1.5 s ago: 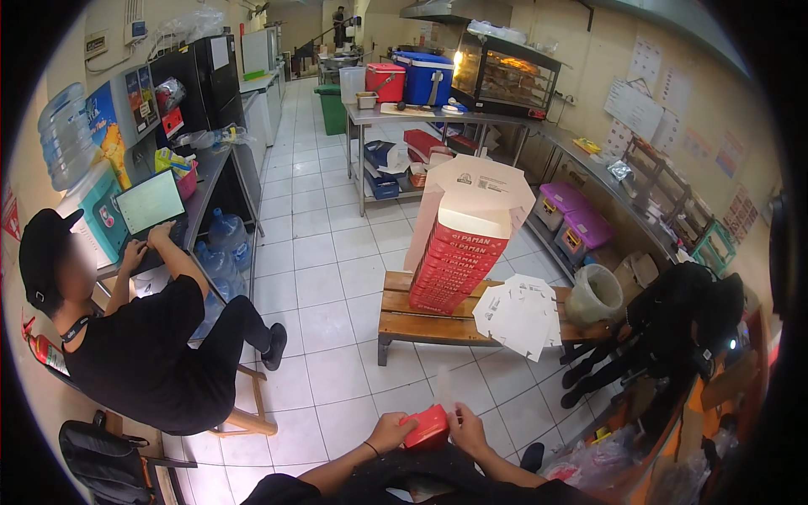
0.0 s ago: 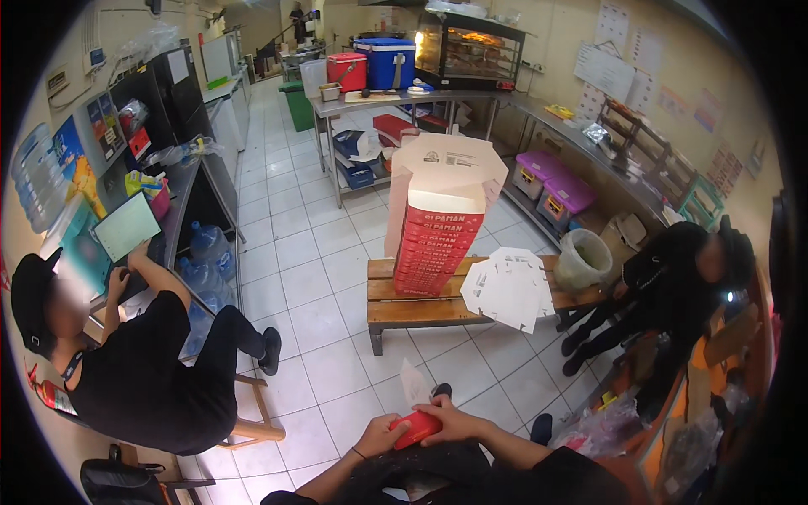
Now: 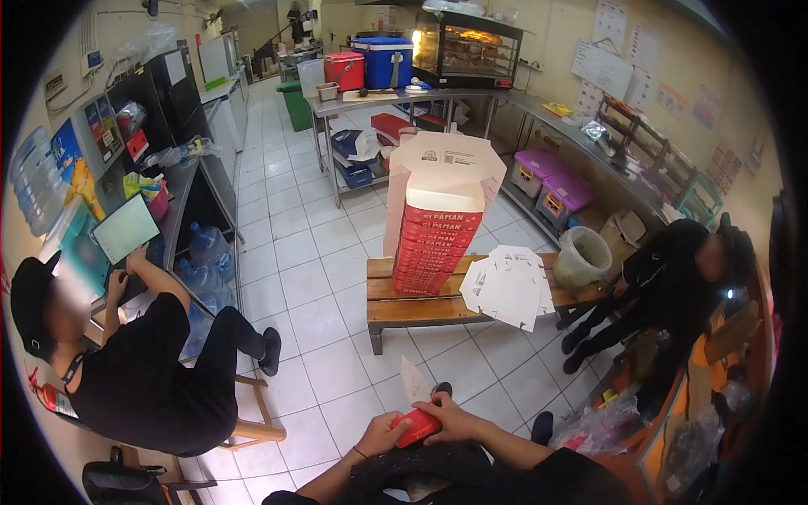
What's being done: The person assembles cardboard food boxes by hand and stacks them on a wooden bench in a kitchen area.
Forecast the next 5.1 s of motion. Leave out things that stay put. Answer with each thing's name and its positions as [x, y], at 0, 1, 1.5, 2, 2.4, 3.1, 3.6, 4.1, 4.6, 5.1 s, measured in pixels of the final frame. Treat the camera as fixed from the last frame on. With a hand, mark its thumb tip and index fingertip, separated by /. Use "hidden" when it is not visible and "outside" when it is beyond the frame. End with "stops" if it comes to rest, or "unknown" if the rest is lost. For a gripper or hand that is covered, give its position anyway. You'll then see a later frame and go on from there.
red and white cardboard food box: [415, 418] [475, 179] [456, 171] [449, 177] [450, 177] [455, 183] [445, 173] [439, 175] [440, 180] [444, 179]
left hand: [412, 420]/[409, 424] [437, 248]/[443, 242] [421, 205]/[416, 202] [418, 206]/[418, 200] [418, 203]/[416, 198] [438, 218]/[440, 214] [471, 192]/[462, 199] [467, 197]/[459, 208] [388, 184]/[383, 189] [372, 187]/[373, 194]
right hand: [428, 434]/[419, 405] [490, 213]/[498, 194] [469, 198]/[469, 196] [459, 207]/[457, 201] [456, 216]/[453, 207] [459, 221]/[458, 201] [467, 203]/[466, 200] [468, 197]/[467, 201] [471, 192]/[467, 205] [493, 335]/[496, 333]

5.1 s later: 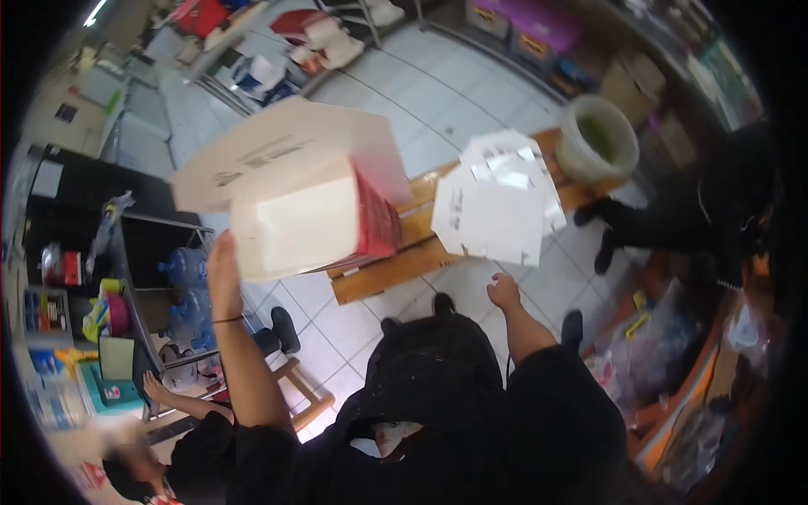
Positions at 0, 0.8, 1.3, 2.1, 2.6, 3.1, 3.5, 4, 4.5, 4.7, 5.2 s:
red and white cardboard food box: [490, 206] [485, 207] [490, 229] [371, 455] [378, 463] [390, 466] [393, 467] [359, 455] [384, 460] [369, 457] [403, 454]
left hand: [229, 234]/[242, 229] [317, 436]/[315, 436] [362, 388]/[359, 383] [357, 440]/[359, 424] [370, 447]/[364, 434] [387, 447]/[385, 435] [393, 452]/[389, 443] [363, 439]/[365, 437] [386, 448]/[384, 445] [371, 449]/[372, 444] [377, 436]/[365, 428]
right hand: [490, 282]/[495, 275] [509, 260]/[507, 258] [501, 267]/[499, 266] [389, 433]/[380, 428] [396, 441]/[391, 440] [396, 448]/[390, 444] [405, 451]/[407, 448] [401, 451]/[399, 443] [400, 440]/[393, 431] [405, 438]/[395, 425] [438, 451]/[429, 442]

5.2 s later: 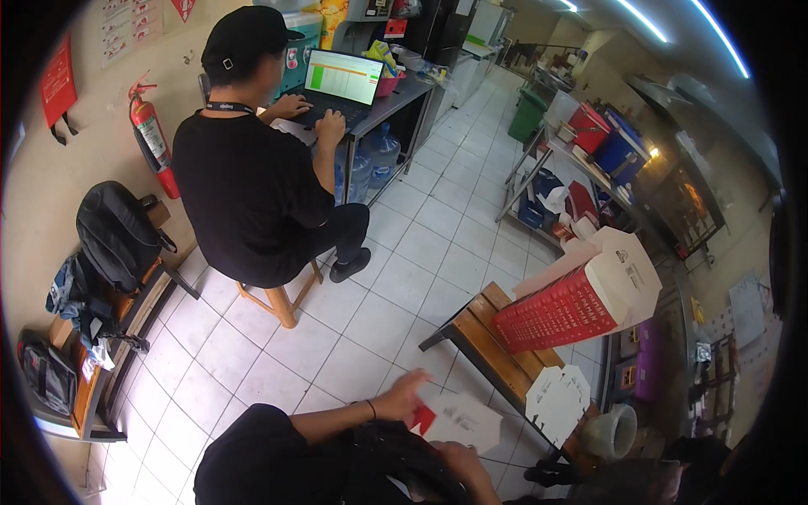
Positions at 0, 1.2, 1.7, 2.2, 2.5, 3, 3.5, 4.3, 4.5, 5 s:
red and white cardboard food box: [452, 422] [433, 443] [435, 413] [412, 418] [419, 415] [469, 395] [639, 294] [620, 280] [620, 281] [618, 287]
left hand: [416, 394]/[428, 380] [426, 430]/[423, 423] [421, 412]/[409, 414] [399, 407]/[391, 413] [402, 408]/[391, 413] [449, 399]/[440, 396] [602, 311]/[611, 309] [591, 282]/[595, 282] [590, 288]/[597, 290] [604, 311]/[604, 309]
right hand: [437, 452]/[434, 440] [437, 443]/[433, 442] [451, 416]/[465, 406] [418, 423]/[423, 404] [425, 412]/[439, 396] [461, 404]/[463, 390] [626, 325]/[634, 318] [605, 319]/[611, 311] stops

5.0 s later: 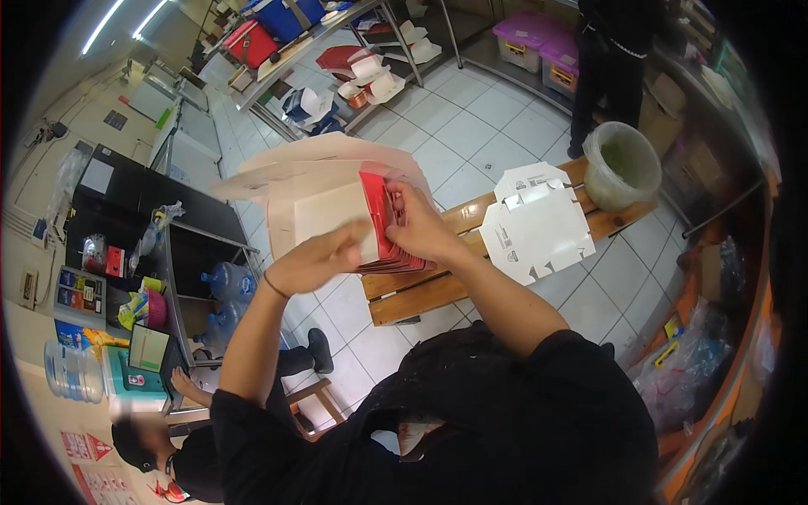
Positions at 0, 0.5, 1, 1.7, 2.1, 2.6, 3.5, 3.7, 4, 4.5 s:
red and white cardboard food box: [538, 227] [538, 227] [538, 227] [532, 226] [447, 369] [439, 442] [429, 451] [439, 448] [455, 448] [422, 428]
left hand: [363, 249]/[368, 232] [372, 186]/[374, 200] [234, 225]/[230, 222] [241, 383]/[239, 379] [419, 377]/[418, 339] [422, 448]/[430, 437] [405, 455]/[401, 442] [412, 450]/[410, 437] [439, 452]/[443, 439] [416, 431]/[416, 431]
right hand: [393, 223]/[393, 183] [387, 186]/[378, 178] [561, 269]/[560, 258] [553, 246]/[550, 241] [453, 378]/[446, 376] [442, 447]/[433, 439] [426, 457]/[427, 449] [434, 451]/[431, 445] [442, 454]/[438, 446] [449, 472]/[458, 458]

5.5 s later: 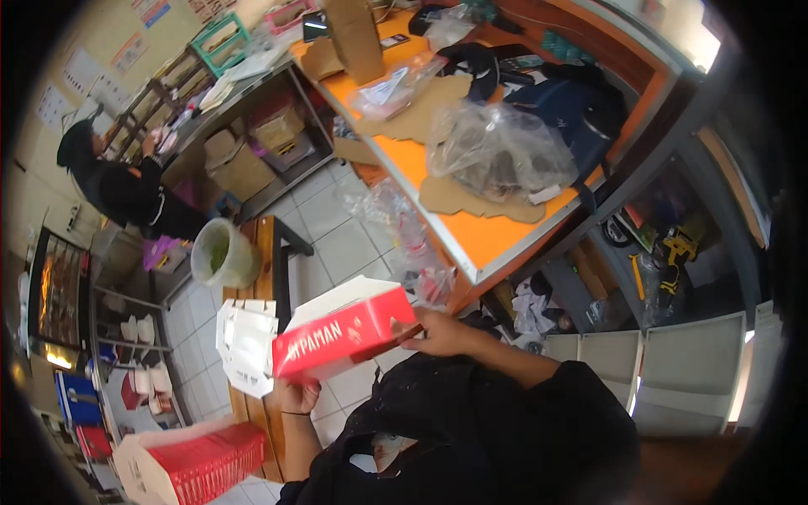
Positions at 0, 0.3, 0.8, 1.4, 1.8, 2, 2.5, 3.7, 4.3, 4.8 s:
red and white cardboard food box: [343, 331] [380, 319] [377, 329] [373, 332] [384, 339] [374, 347] [371, 377] [397, 500] outside [123, 485]
left hand: [285, 359]/[301, 345] [346, 326]/[353, 314] [363, 325]/[358, 317] [350, 322]/[346, 322] [373, 326]/[371, 324] [364, 345]/[363, 359] [357, 384]/[369, 394] [388, 501]/outside outside [159, 499]/[154, 495]
right hand: [404, 341]/[397, 312] [405, 336]/[397, 335] [381, 327]/[379, 334] [384, 332]/[382, 337] [381, 340]/[378, 341] [381, 325]/[373, 313] [381, 358]/[374, 354] [401, 490]/[389, 479] outside [165, 453]/[151, 427]

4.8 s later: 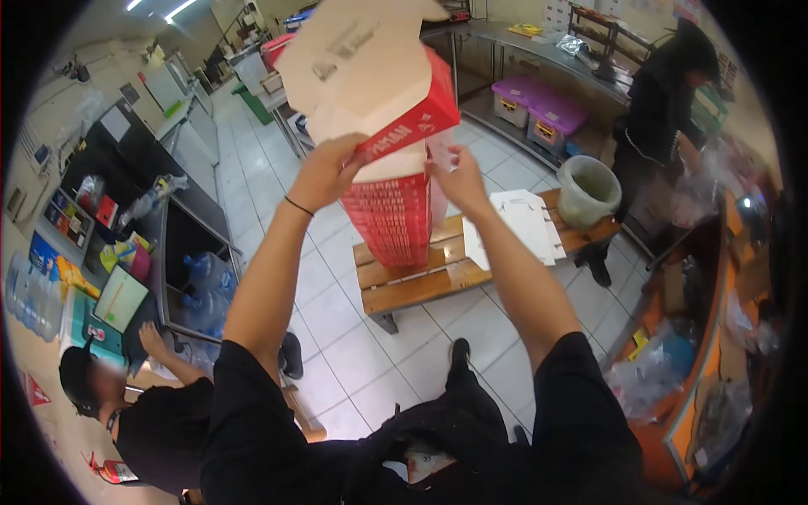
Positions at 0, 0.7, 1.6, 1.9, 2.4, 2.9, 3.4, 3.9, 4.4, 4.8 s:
red and white cardboard food box: [376, 88] [374, 140] [379, 144] [385, 127] [385, 135] stops
red and white cardboard food box: [520, 227] [520, 227] [520, 227] [520, 227] [520, 227] [501, 228] [511, 216] [423, 388] [427, 430] [429, 435]
left hand: [370, 155]/[371, 146] [352, 179]/[352, 174] [414, 139]/[401, 147] [415, 137]/[400, 151] [211, 186]/[197, 178] [246, 412]/[241, 416] [319, 410]/[313, 411] [401, 379]/[393, 360] [408, 423]/[406, 407] [412, 429]/[412, 417]
right hand: [431, 164]/[453, 141] [425, 166]/[429, 156] [426, 147]/[425, 154] [448, 183]/[445, 185] [526, 273]/[525, 270] [519, 250]/[516, 250] [531, 238]/[532, 242] [434, 392]/[429, 395] [437, 427]/[426, 427] [430, 433]/[416, 428]

